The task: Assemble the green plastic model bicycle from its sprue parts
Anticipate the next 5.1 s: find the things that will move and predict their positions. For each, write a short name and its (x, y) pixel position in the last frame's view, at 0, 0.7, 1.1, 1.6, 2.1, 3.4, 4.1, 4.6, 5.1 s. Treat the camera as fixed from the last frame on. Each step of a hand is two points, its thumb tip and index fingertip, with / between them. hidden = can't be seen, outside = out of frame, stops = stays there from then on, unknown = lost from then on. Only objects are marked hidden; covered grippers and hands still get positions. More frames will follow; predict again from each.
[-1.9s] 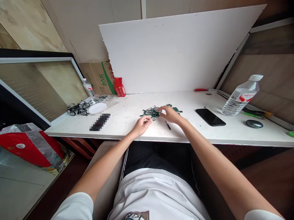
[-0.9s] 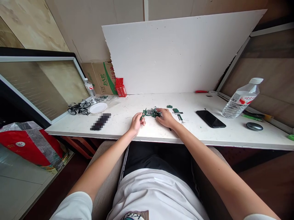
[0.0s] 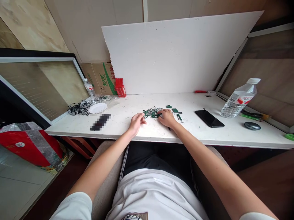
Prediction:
left hand: (144, 113)/(144, 116) (144, 114)/(144, 116) (144, 114)/(144, 116) (145, 115)/(145, 116) (144, 115)/(145, 116) (145, 115)/(146, 117) (147, 116)/(146, 117) (151, 118)/(148, 116) (152, 121)/(148, 118)
right hand: (160, 117)/(158, 113) (164, 118)/(160, 110) (163, 115)/(164, 108) (162, 115)/(160, 113) (159, 116)/(157, 116) (155, 109)/(155, 108) (155, 107)/(153, 104) (156, 112)/(153, 110) (153, 115)/(150, 114)

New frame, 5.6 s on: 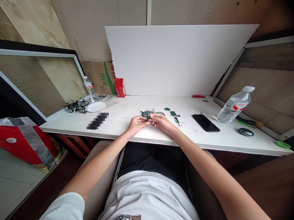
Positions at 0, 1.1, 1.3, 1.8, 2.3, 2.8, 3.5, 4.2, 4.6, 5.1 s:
right hand: (151, 116)/(149, 118) (150, 121)/(149, 123) stops

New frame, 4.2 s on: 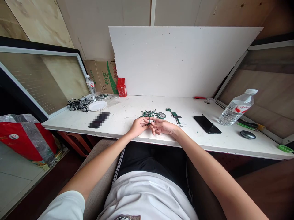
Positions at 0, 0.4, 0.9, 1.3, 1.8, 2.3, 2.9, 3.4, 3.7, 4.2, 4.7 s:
green model bicycle frame: (149, 121) (150, 122) (146, 122) (144, 119) (146, 115) stops
left hand: (152, 126)/(148, 123) (153, 127)/(149, 124) (150, 122)/(147, 121) (147, 118)/(145, 119) (147, 116)/(146, 119) (146, 117)/(145, 118) (146, 118)/(145, 119) (145, 119)/(144, 116) (145, 119)/(146, 117) (146, 117)/(145, 118) (146, 117)/(144, 119)
right hand: (152, 124)/(146, 120) (151, 122)/(150, 124) (151, 122)/(150, 122) (150, 122)/(151, 125) (152, 119)/(148, 118) (151, 120)/(148, 116) (149, 121)/(148, 118) (149, 122)/(147, 119) stops

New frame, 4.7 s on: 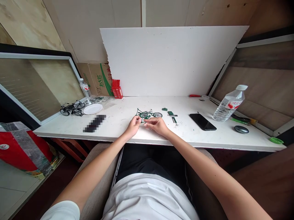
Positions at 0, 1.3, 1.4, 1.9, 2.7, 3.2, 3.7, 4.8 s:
green model bicycle frame: (141, 115) (140, 114) (140, 114) (140, 119) (141, 120) (142, 120) (141, 120) (135, 121)
left hand: (142, 118)/(141, 120) (142, 119)/(137, 118) (142, 119)/(135, 116) (141, 120)/(137, 117) (142, 120)/(141, 120) (143, 121)/(142, 120) (141, 121)/(141, 119) (143, 117)/(143, 117)
right hand: (145, 125)/(143, 121) (145, 123)/(144, 122) (144, 123)/(144, 123) (144, 124)/(144, 124) (145, 121)/(145, 120) (145, 122)/(145, 121) (145, 121)/(143, 122) (147, 118)/(142, 118)

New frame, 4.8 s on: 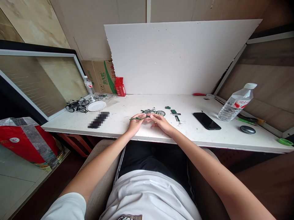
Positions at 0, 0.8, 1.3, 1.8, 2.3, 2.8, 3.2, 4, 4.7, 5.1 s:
green model bicycle frame: (138, 119) (141, 119) (144, 119) (143, 120) (143, 121) (144, 121) (143, 122) (143, 118) stops
left hand: (146, 115)/(146, 115) (148, 116)/(148, 117) (149, 118)/(149, 117) (149, 118)/(150, 116) (149, 118)/(150, 117) (149, 119)/(151, 116) (150, 120)/(151, 118) (148, 117)/(148, 117) stops
right hand: (150, 115)/(145, 116) (151, 115)/(145, 116) (154, 111)/(146, 119) (152, 113)/(147, 119) (152, 114)/(148, 121) (153, 113)/(149, 121) (152, 115)/(149, 121) (154, 113)/(148, 117) (153, 113)/(152, 118) (152, 113)/(149, 116)

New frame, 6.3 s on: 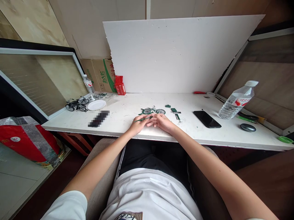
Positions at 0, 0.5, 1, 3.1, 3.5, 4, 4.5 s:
green model bicycle frame: (145, 119) (144, 117) (144, 116) (139, 114) stops
left hand: (149, 117)/(150, 116) (148, 116)/(149, 117) (146, 115)/(147, 120) (144, 114)/(143, 121) (145, 115)/(146, 120) (146, 115)/(146, 122) (145, 114)/(142, 122)
right hand: (153, 113)/(147, 118) (152, 112)/(147, 116) (151, 116)/(149, 115) (148, 118)/(147, 119) stops

